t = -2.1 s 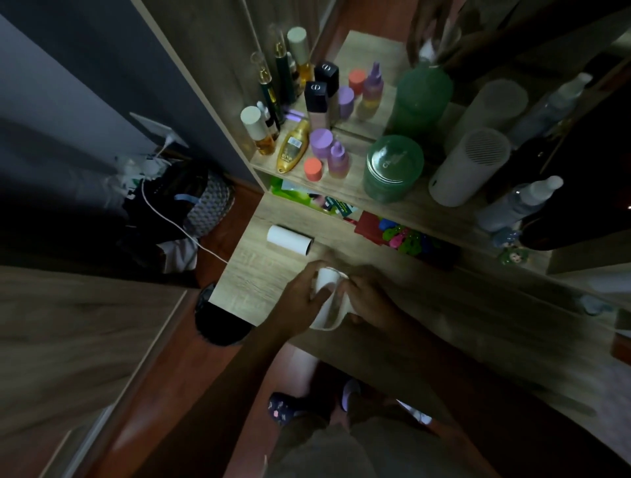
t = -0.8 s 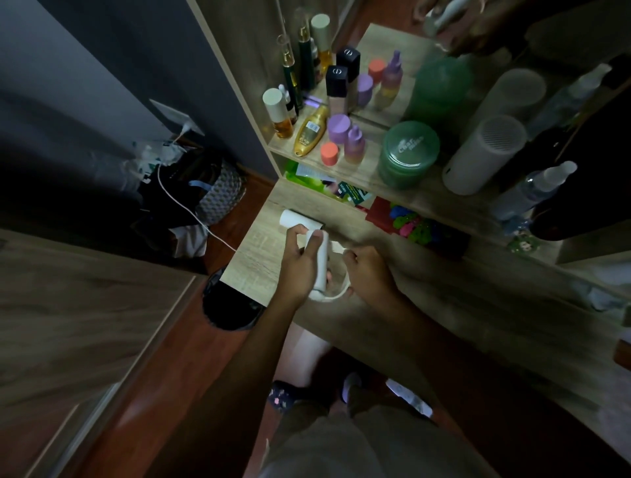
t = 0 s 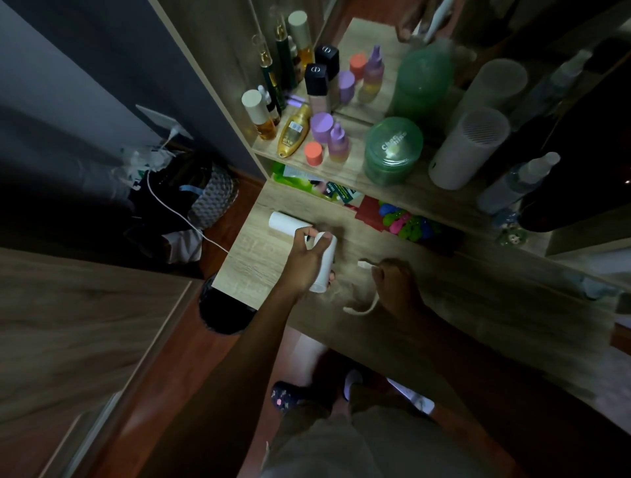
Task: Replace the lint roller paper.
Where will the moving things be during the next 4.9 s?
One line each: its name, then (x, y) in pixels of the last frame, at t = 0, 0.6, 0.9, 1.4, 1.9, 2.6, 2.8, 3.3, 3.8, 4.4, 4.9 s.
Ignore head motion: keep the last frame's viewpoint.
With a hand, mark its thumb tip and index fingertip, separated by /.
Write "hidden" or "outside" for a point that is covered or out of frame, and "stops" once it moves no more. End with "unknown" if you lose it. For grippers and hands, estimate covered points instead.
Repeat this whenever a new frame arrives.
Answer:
thin white lint roll: (323, 263) (321, 275) (320, 277) (319, 281) (302, 274) (281, 262) (285, 258) (290, 256) stops
round white end cap: hidden hidden hidden hidden (305, 290) (304, 271) (309, 268) (315, 264) stops
left hand: (330, 235)/(321, 237) (329, 248)/(318, 253) (329, 249)/(319, 253) (323, 251)/(329, 247) (295, 251)/(305, 261) (261, 245)/(265, 250) (266, 242)/(270, 249) (271, 238)/(273, 245) stops
right hand: (376, 268)/(380, 280) (352, 254)/(349, 249) (337, 249)/(328, 243) (335, 257)/(330, 249) (334, 243)/(334, 236) (295, 290)/(309, 264) (296, 294)/(312, 268) (302, 280)/(318, 261) (302, 279)/(318, 260) (306, 275)/(321, 256) (306, 275)/(323, 260)

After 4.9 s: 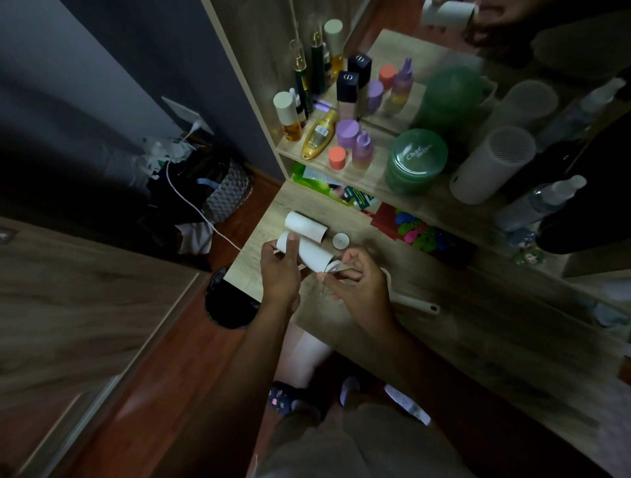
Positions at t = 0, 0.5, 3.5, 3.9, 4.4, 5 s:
thin white lint roll: (308, 252) (303, 253) (226, 314) (192, 308) hidden hidden
thick white lint roll: (307, 227) (307, 227) (307, 227) (307, 227) (307, 227) (308, 254)
round white end cap: (334, 266) (334, 265) hidden (317, 262) hidden hidden
left hand: (292, 234)/(291, 242) (285, 237)/(284, 245) (219, 324)/(216, 317) (178, 298)/(175, 288) (280, 240)/(289, 217) (314, 262)/(305, 244)
right hand: (321, 276)/(339, 263) (325, 275)/(340, 265) (228, 327)/(238, 307) (205, 295)/(205, 284) (319, 248)/(321, 241) (341, 255)/(341, 239)

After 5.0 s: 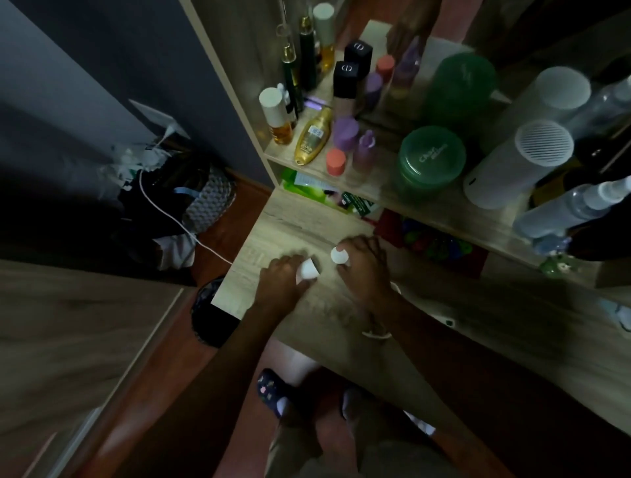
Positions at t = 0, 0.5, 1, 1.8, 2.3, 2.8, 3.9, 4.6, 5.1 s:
white lint roller handle: (390, 330) (390, 330) (390, 330) (390, 330) (390, 330) (390, 330) (390, 330) (399, 311) (401, 287)
thick white lint roll: (306, 270) (312, 288) (328, 289) (317, 277) (299, 276) (301, 268) (323, 259) (342, 256) (336, 264)
round white end cap: (339, 255) (325, 264) (336, 274) (298, 258) (275, 271) (272, 262) (300, 243) hidden hidden
round white end cap: hidden hidden hidden (362, 262) (345, 254) (330, 282) (348, 277) hidden hidden
left hand: (313, 279)/(302, 259) (323, 295)/(301, 260) (343, 296)/(323, 254) (308, 257)/(299, 259) (284, 261)/(282, 268) (283, 255)/(279, 260) (320, 255)/(307, 243) (346, 254)/(328, 228) (338, 262)/(323, 233)
right hand: (342, 269)/(341, 251) (332, 272)/(332, 263) (347, 285)/(347, 275) (362, 268)/(360, 246) (353, 256)/(352, 247) (340, 282)/(337, 268) (353, 277)/(362, 274) (389, 290)/(403, 311) (389, 253)/(411, 276)

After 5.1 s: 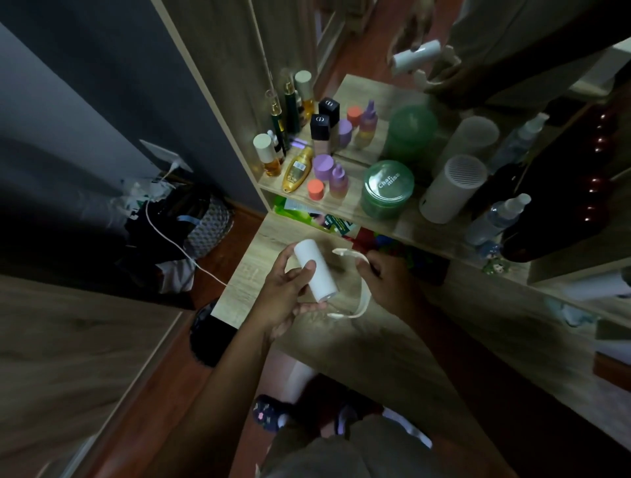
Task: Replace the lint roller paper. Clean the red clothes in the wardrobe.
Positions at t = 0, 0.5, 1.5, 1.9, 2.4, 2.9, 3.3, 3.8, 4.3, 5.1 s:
white lint roller handle: (367, 286) (360, 278) (351, 287) (342, 296) (330, 301) (317, 293) (250, 280) outside outside outside
thick white lint roll: (315, 270) (318, 272) (318, 284) (313, 292) (304, 293) (294, 285) (249, 249) (28, 260) outside outside
wooden sliding wardrobe door: (71, 353) (71, 353) (71, 353) (71, 353) (71, 353) (71, 353) (71, 353) (71, 353) outside outside
left hand: (316, 267)/(305, 245) (318, 269)/(312, 245) (315, 280)/(315, 256) (309, 289)/(307, 252) (303, 291)/(291, 240) (294, 278)/(291, 249) (242, 260)/(243, 239) outside outside outside
right hand: (358, 260)/(375, 276) (354, 249)/(360, 263) (344, 255)/(363, 277) (332, 256)/(349, 278) (323, 253)/(334, 273) (315, 261)/(324, 271) (273, 260)/(286, 284) (42, 270)/(80, 291) outside outside

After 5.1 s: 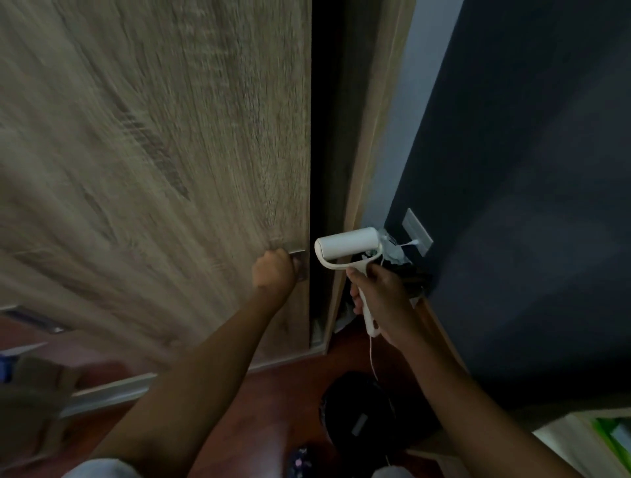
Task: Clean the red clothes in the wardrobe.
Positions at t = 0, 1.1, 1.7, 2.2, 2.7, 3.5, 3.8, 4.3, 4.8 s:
white lint roller handle: (359, 270) (202, 260) (174, 249) (162, 241) (160, 229) (111, 134) (134, 227) (157, 168) (123, 216)
thick white lint roll: (348, 243) (183, 236) (152, 227) (133, 223) (130, 211) (71, 111) (100, 234) (127, 162) (81, 232)
wooden sliding wardrobe door: (173, 187) outside outside outside outside outside stops
red sweater: hidden (110, 159) (110, 159) (110, 159) (110, 159) (72, 171) (74, 168) (65, 162) (75, 155)
left hand: (295, 259)/(281, 265) (111, 252)/(62, 260) (59, 263)/(4, 269) (18, 270)/outside outside (34, 212)/(37, 207) (11, 211)/(3, 216) outside/(28, 216) (11, 188)/(39, 213)
right hand: (350, 269)/(347, 280) (191, 265)/(194, 272) (163, 253)/(167, 265) (152, 242)/(151, 254) (149, 237)/(148, 241) (117, 145)/(113, 142) (142, 225)/(139, 233) (163, 167)/(155, 177) (131, 208)/(129, 226)

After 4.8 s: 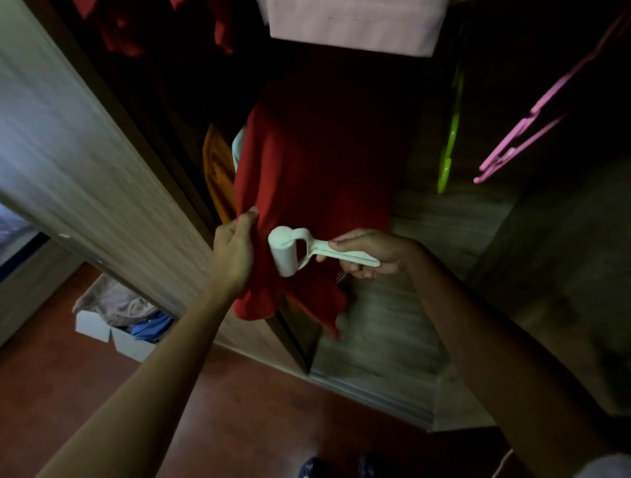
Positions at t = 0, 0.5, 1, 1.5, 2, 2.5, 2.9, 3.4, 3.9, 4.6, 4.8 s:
white lint roller handle: (320, 248) (362, 198) (330, 246) (338, 280) (359, 161) (330, 249) (355, 178) (376, 181) (332, 281) (338, 252) (327, 291)
thick white lint roll: (283, 252) (350, 176) (303, 243) (320, 268) (326, 132) (294, 254) (327, 159) (354, 159) (307, 276) (307, 240) (306, 290)
red sweater: (314, 192) (304, 201) (298, 195) (298, 199) (308, 200) (314, 198) (317, 204) (319, 201) (325, 211) (327, 206) (324, 210)
left hand: (254, 206)/(265, 238) (249, 207)/(266, 234) (238, 210)/(245, 249) (238, 206)/(250, 236) (260, 213)/(272, 249) (269, 215)/(276, 253) (275, 215)/(282, 252) (285, 219)/(288, 260) (286, 223)/(290, 263) (284, 219)/(293, 257) (284, 218)/(285, 254)
right hand: (330, 243)/(321, 259) (362, 200)/(353, 205) (341, 244)/(330, 256) (337, 276)/(331, 283) (363, 175)/(352, 175) (337, 253)/(330, 253) (356, 190)/(351, 189) (378, 192)/(372, 196) (335, 287)/(330, 285) (341, 260)/(334, 251) (333, 296)/(330, 286)

